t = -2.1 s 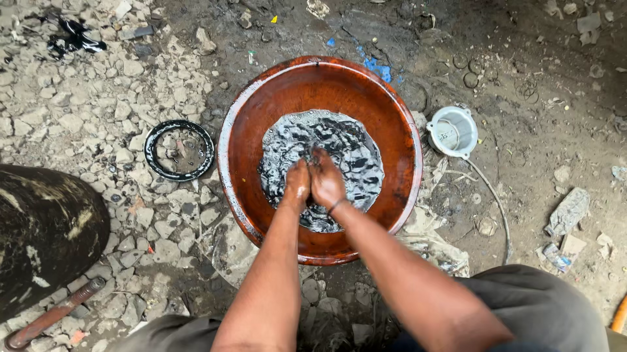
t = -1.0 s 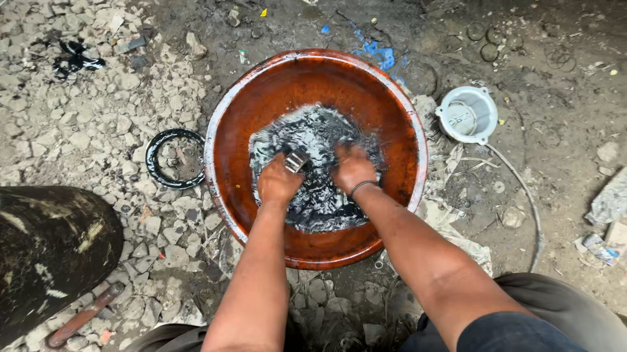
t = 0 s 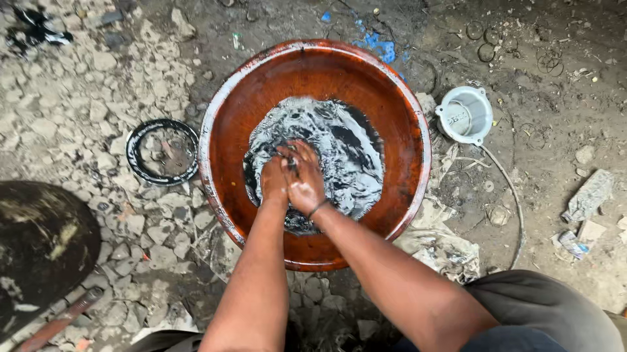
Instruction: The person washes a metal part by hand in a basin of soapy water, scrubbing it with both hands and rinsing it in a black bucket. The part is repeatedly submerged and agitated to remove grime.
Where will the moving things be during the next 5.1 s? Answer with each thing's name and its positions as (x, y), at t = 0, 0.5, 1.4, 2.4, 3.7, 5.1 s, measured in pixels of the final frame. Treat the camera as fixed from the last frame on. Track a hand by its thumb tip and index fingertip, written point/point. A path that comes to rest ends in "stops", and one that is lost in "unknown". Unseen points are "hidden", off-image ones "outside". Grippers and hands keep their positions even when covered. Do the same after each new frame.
metal roller bearing: (288, 168) (285, 189) (299, 160) (292, 161) (289, 162) (293, 174)
left hand: (280, 153)/(290, 163) (298, 172)/(281, 175) (305, 162)/(292, 151) (296, 160)/(273, 160) (299, 156)/(278, 169) (284, 143)/(290, 153)
right hand: (288, 162)/(285, 155) (332, 160)/(336, 141) (312, 186)/(303, 170) (300, 202)/(293, 175) (302, 194)/(296, 188) (307, 153)/(305, 158)

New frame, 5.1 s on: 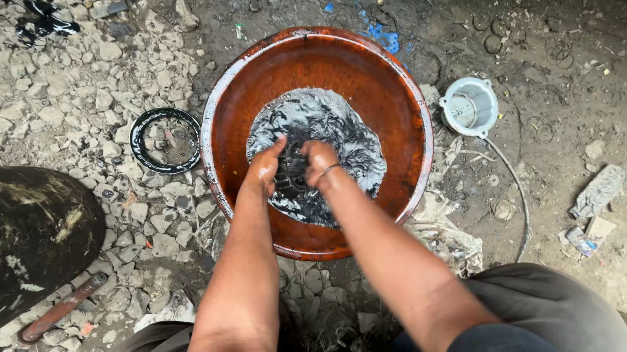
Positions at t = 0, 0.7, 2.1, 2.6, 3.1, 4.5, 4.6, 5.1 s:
metal roller bearing: (291, 168) (302, 159) (308, 156) (300, 153) (302, 155) (299, 155) (295, 158) (300, 146)
left hand: (282, 137)/(288, 148) (314, 175)/(310, 156) (318, 173)/(301, 155) (312, 157)/(299, 152) (313, 162)/(296, 156) (318, 160)/(300, 156) (303, 145)/(302, 154) (307, 136)/(306, 137)
right hand: (305, 148)/(303, 152) (347, 155)/(341, 140) (314, 142)/(312, 138) (300, 129)/(300, 130) (304, 124)/(307, 125) (303, 145)/(297, 139) (297, 155)/(289, 148) (307, 149)/(300, 137)

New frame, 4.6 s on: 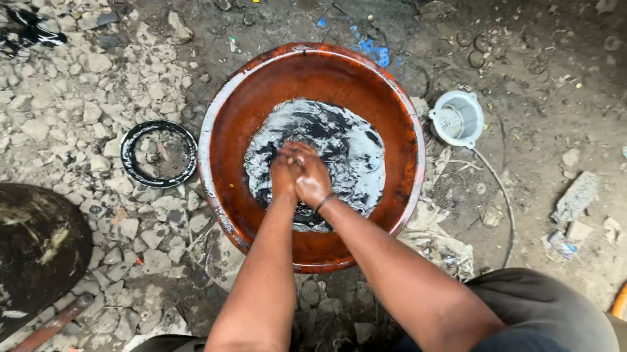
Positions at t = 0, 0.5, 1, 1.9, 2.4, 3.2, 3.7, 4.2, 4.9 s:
metal roller bearing: (293, 164) (297, 152) (309, 158) (308, 154) (309, 159) (310, 166) (288, 164) (303, 162) (305, 165)
left hand: (301, 151)/(299, 159) (305, 142)/(303, 143) (318, 172)/(302, 154) (305, 173)/(298, 160) (304, 171)/(301, 162) (310, 185)/(302, 166) (293, 178)/(286, 168) (313, 181)/(307, 160) (313, 181)/(296, 159)
right hand: (295, 161)/(287, 154) (305, 155)/(297, 143) (348, 149)/(356, 132) (308, 143)/(314, 131) (305, 149)/(314, 141) (348, 157)/(338, 141) (297, 161)/(302, 144) (312, 156)/(311, 143) (339, 159)/(335, 141)

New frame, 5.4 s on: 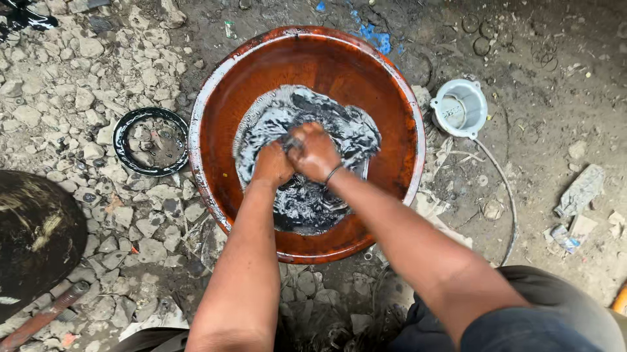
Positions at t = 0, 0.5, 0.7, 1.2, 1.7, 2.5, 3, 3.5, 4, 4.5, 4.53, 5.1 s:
metal roller bearing: (291, 150) (286, 151) (288, 148) (293, 167) (297, 152) (283, 157) (284, 167) (292, 153) (286, 152) (284, 150) (285, 152) (297, 158)
left hand: (294, 163)/(290, 149) (285, 163)/(279, 151) (294, 163)/(287, 152) (309, 170)/(287, 156) (290, 167)/(281, 152) (287, 162)/(280, 153) (302, 169)/(282, 159) (297, 172)/(283, 150) (289, 164)/(283, 149) (291, 160)/(281, 154) (291, 165)/(282, 155) (296, 173)/(285, 162)
right hand: (300, 149)/(300, 140) (294, 149)/(289, 138) (296, 150)/(291, 137) (328, 157)/(323, 143) (321, 135)/(316, 128) (293, 145)/(292, 146) (333, 155)/(328, 135) (329, 154)/(332, 133) (287, 143)/(292, 127) (290, 153)/(288, 140) (291, 149)/(289, 138) (333, 150)/(326, 137)

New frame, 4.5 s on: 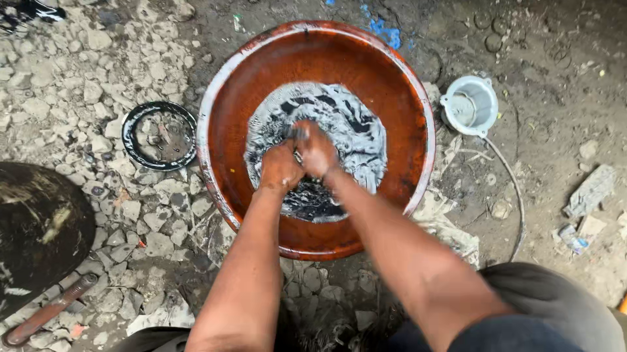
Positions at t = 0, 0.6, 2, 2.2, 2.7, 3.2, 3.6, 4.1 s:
metal roller bearing: (295, 147) (307, 154) (318, 152) (311, 152) (307, 150) (302, 143) (293, 144) (313, 151)
left hand: (301, 160)/(292, 150) (306, 168)/(295, 157) (325, 169)/(305, 154) (322, 166)/(310, 157) (310, 164)/(293, 139) (302, 160)/(297, 156) (302, 148)/(291, 148) (313, 167)/(301, 149)
right hand: (301, 144)/(300, 133) (343, 146)/(337, 133) (355, 129)/(365, 105) (345, 151)/(335, 143) (339, 156)/(340, 144) (307, 147)/(310, 121) (302, 146)/(296, 131) (342, 133)/(353, 107)

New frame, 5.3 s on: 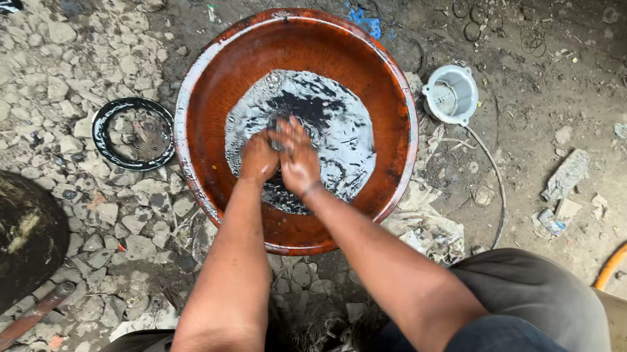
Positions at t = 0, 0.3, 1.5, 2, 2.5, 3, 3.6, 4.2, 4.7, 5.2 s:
metal roller bearing: (277, 143) (289, 147) (285, 142) (285, 143) (278, 145) (275, 160) (274, 157) (275, 165) stops
left hand: (280, 144)/(269, 132) (299, 161)/(283, 146) (281, 155)/(273, 142) (280, 151)/(277, 150) (292, 155)/(273, 145) (283, 171)/(271, 161) (278, 156)/(267, 147) (262, 138)/(264, 140) (271, 135)/(268, 140) (276, 136)/(273, 142)
right hand: (288, 152)/(273, 137) (293, 128)/(293, 119) (325, 120)/(324, 117) (293, 130)/(294, 120) (331, 114)/(332, 108) (327, 137)/(332, 112) (285, 140)/(278, 131) (293, 135)/(296, 137) (337, 118)/(340, 103) (315, 133)/(315, 125)

